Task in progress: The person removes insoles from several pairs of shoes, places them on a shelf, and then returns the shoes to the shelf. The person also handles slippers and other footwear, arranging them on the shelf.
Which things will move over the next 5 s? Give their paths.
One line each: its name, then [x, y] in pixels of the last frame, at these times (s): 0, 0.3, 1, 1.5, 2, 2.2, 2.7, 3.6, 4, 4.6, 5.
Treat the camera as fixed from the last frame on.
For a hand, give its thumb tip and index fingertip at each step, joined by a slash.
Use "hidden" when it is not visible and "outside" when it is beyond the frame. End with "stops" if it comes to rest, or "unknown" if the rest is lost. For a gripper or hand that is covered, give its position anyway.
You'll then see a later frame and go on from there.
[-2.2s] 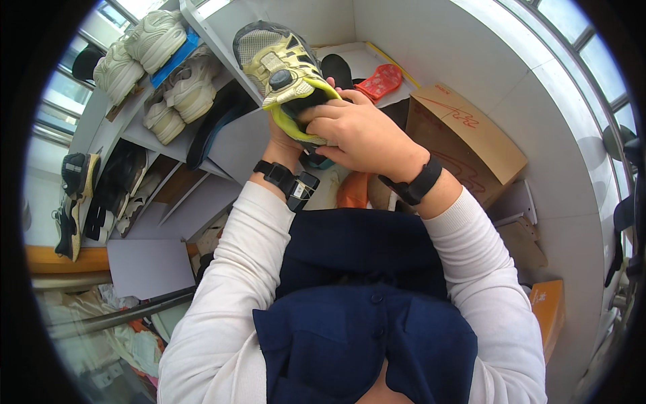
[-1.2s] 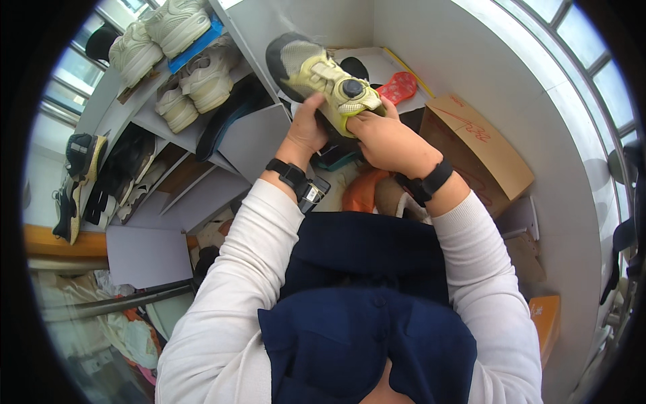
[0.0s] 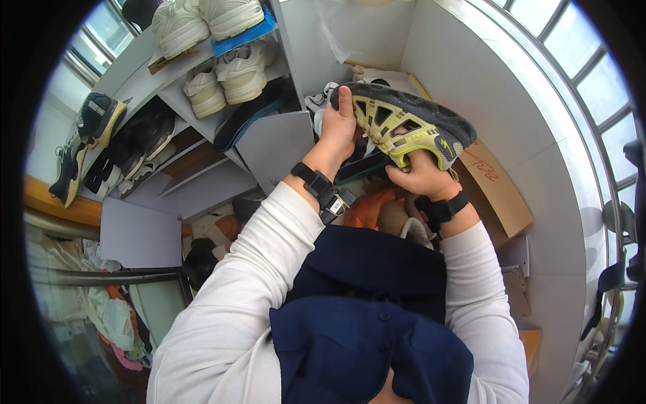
yellow and gray dial-lace sneaker: [404, 123] [412, 119] [409, 108] [393, 116] [374, 121] [379, 104] [361, 112] [383, 110] [387, 108] [377, 113] [377, 113]
yellow and gray dial-lace sneaker: hidden hidden hidden hidden hidden hidden hidden [250, 212] [250, 212] [257, 210] [233, 207]
black and teal insole: [381, 93] [381, 93] [381, 93] [381, 93] [381, 93] [381, 93] [381, 93] hidden hidden [415, 90] [416, 83]
left hand: [342, 86]/[362, 96] [356, 90]/[371, 101] [353, 77]/[356, 83] [331, 81]/[339, 93] [308, 81]/[319, 102] [306, 81]/[308, 95] [268, 117]/[260, 113] [242, 161]/[240, 152] [261, 214]/[253, 203] [271, 199]/[269, 211] [245, 215]/[246, 208]
right hand: [389, 163]/[387, 133] [398, 159]/[395, 127] [419, 145]/[418, 119] [403, 144]/[400, 118] [407, 163]/[407, 148] [388, 149]/[388, 135] [380, 121]/[388, 122] [410, 125]/[408, 124] [417, 113]/[415, 112] [429, 104]/[422, 93] [430, 96]/[423, 85]

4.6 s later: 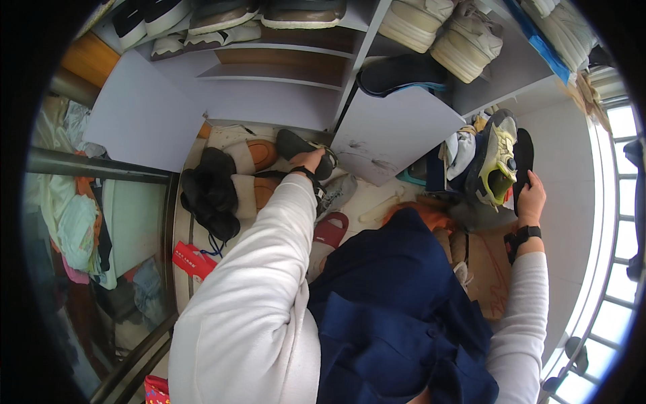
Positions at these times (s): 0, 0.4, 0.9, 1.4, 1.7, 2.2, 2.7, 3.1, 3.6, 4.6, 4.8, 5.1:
yellow and gray dial-lace sneaker: [303, 153] [295, 143] [367, 157] [549, 192] [538, 157] [535, 161] [541, 183] [537, 171] [540, 190] [532, 191] [538, 188] [535, 204]
black and teal insole: [523, 162] [527, 158] [544, 189] [546, 227] [548, 219] [530, 216] [527, 227] [533, 218] [522, 220] hidden hidden hidden
left hand: [322, 149]/[309, 158] [299, 157]/[301, 149] [346, 210]/[372, 168] [499, 221]/[530, 194] [487, 185]/[515, 163] [493, 180]/[512, 159] [497, 198]/[519, 180] [495, 188]/[515, 171] [492, 206]/[514, 194] [480, 199]/[509, 187] [484, 192]/[512, 184] [512, 179]/[519, 186]
right hand: [527, 183]/[528, 170] [532, 178]/[532, 165] [543, 198]/[551, 188] [518, 239]/[546, 210] [522, 231]/[552, 211] [523, 228]/[538, 216] [516, 230]/[542, 203] [520, 228]/[538, 208] [518, 212]/[520, 199] [506, 211]/[513, 197] [509, 220]/[509, 208] [503, 221]/[498, 211]

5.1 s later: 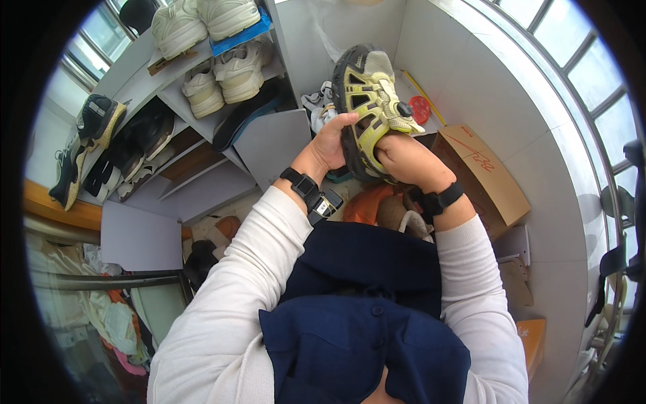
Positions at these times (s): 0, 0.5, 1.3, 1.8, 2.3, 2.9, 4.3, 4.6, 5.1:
yellow and gray dial-lace sneaker: hidden hidden [373, 99] [372, 90] [157, 235] [156, 178] [169, 171] [179, 176] [209, 239]
yellow and gray dial-lace sneaker: [371, 111] [358, 93] [334, 116] [310, 127] [176, 216] [179, 176] [174, 161] [175, 159] [181, 161]
left hand: [353, 112]/[378, 110] [363, 109]/[346, 107] [326, 136]/[329, 128] [291, 148]/[301, 143] [166, 233]/[181, 227] [162, 172]/[177, 174] [187, 162]/[163, 168] [188, 161]/[165, 166] [192, 171]/[171, 172]
right hand: [376, 150]/[369, 146] [372, 150]/[375, 147] [375, 136]/[380, 122] [403, 121]/[407, 110] [223, 213]/[222, 200] [196, 173]/[197, 164] [209, 172]/[202, 157] [209, 158]/[211, 146] [211, 184]/[209, 158]

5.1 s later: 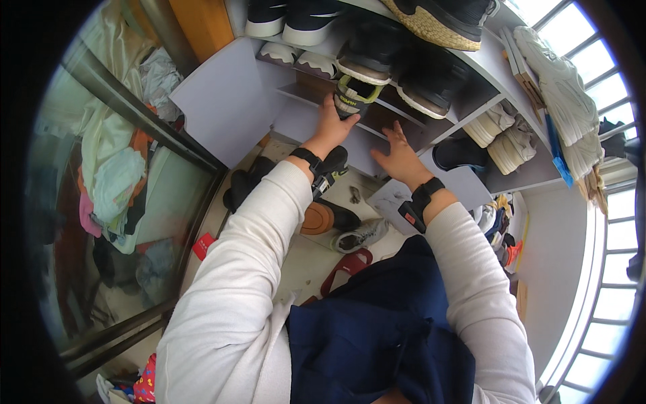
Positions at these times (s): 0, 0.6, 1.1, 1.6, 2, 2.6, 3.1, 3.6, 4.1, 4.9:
yellow and gray dial-lace sneaker: [355, 95] [360, 156] [376, 166] [435, 205] [434, 216] [432, 214] [442, 209] [440, 222] [453, 225] [432, 218]
black leather shoe: [368, 53] [368, 53] [368, 53] hidden hidden hidden hidden hidden [382, 87] [274, 267]
black leather shoe: [432, 83] [432, 83] [432, 83] [432, 83] [432, 83] [432, 83] [432, 83] [432, 83] [426, 89] [309, 310]
navy and gray running shoe with tan sole: [442, 19] [442, 19] [442, 19] [442, 19] outside outside stops
left hand: [357, 116]/[333, 90] [344, 189]/[326, 152] [370, 195]/[346, 155] [408, 88]/[416, 46] [422, 92]/[421, 41] [457, 60]/[429, 29] [421, 84]/[417, 38] [428, 97]/[417, 44] [421, 83]/[404, 48] [272, 292]/[266, 279]
right hand: [374, 154]/[388, 128] [365, 171]/[384, 130] [371, 181]/[388, 160] [431, 211]/[435, 204] [448, 248]/[449, 237] [445, 239]/[445, 228] [452, 240]/[454, 229] [455, 249]/[456, 235] [461, 253]/[467, 241] [456, 242]/[454, 231]

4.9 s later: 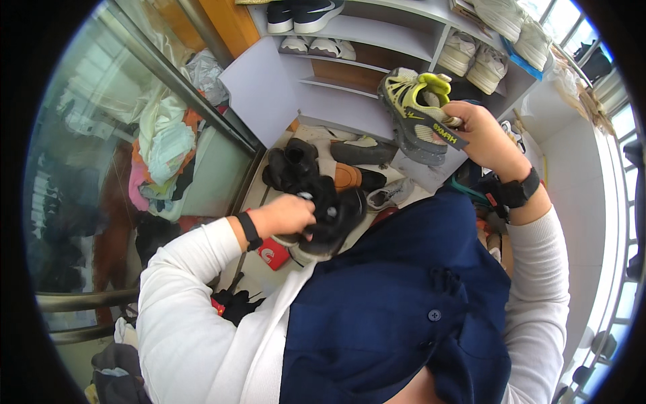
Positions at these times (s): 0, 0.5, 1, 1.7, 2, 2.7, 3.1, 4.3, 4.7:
yellow and gray dial-lace sneaker: [363, 151] [363, 151] [363, 151] [355, 155] [356, 156] [384, 61] [396, 36] [403, 28] [395, 33]
yellow and gray dial-lace sneaker: [419, 114] [407, 116] [423, 100] [454, 109] [453, 110] [467, 111] [458, 76] [352, 27] [348, 23]
black leather shoe: [308, 207] [325, 216] hidden hidden hidden [327, 216] stops
black leather shoe: [336, 222] [332, 243] [341, 230] stops
left hand: [307, 233]/[301, 222] [304, 238]/[305, 238] [377, 158]/[380, 139] [383, 166]/[382, 151] [374, 165]/[370, 167] [355, 80]/[355, 79] [385, 35]/[402, 27] [360, 58]/[339, 30] [345, 34]/[333, 11]
right hand: [446, 132]/[440, 120] [437, 135]/[429, 123] [475, 145]/[468, 125] [489, 166]/[486, 147] [491, 171]/[491, 151] [501, 182]/[502, 161] [491, 142]/[491, 121] [368, 49]/[368, 30] [396, 52]/[425, 27]

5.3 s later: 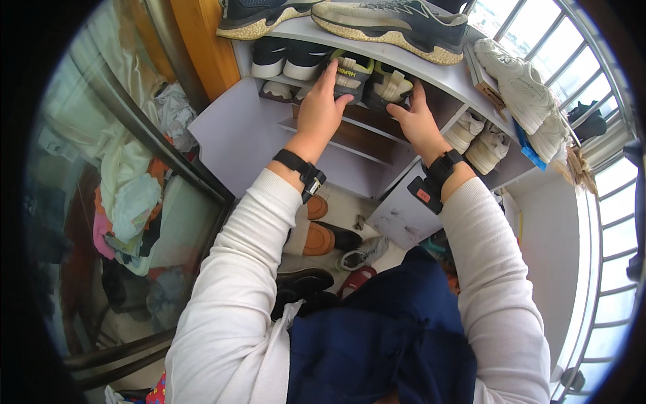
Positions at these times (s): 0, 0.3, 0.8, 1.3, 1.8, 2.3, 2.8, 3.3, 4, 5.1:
black leather shoe: [304, 282] [304, 282] [304, 282] [304, 282] [296, 282] [294, 278] [292, 280] [285, 275] [333, 162] [347, 163]
black leather shoe: [318, 302] [318, 302] [318, 302] [318, 302] [318, 302] [318, 302] [316, 307] [324, 319] [376, 189] [375, 162]
left hand: [351, 96]/[335, 60] [347, 99]/[328, 66] [346, 94]/[329, 66] [348, 120]/[332, 82] [297, 313]/[295, 305] [286, 296]/[284, 298] [279, 299]/[275, 299] [272, 295]/[271, 290] [335, 181]/[328, 173] [340, 177]/[366, 152]
right hand: [387, 108]/[410, 81] [385, 111]/[409, 79] [374, 134]/[379, 94] [385, 141]/[387, 111] [399, 187]/[395, 167] [406, 193]/[403, 173] [429, 215]/[425, 198] [428, 213]/[422, 196] [343, 223]/[345, 186] [376, 165]/[386, 153]

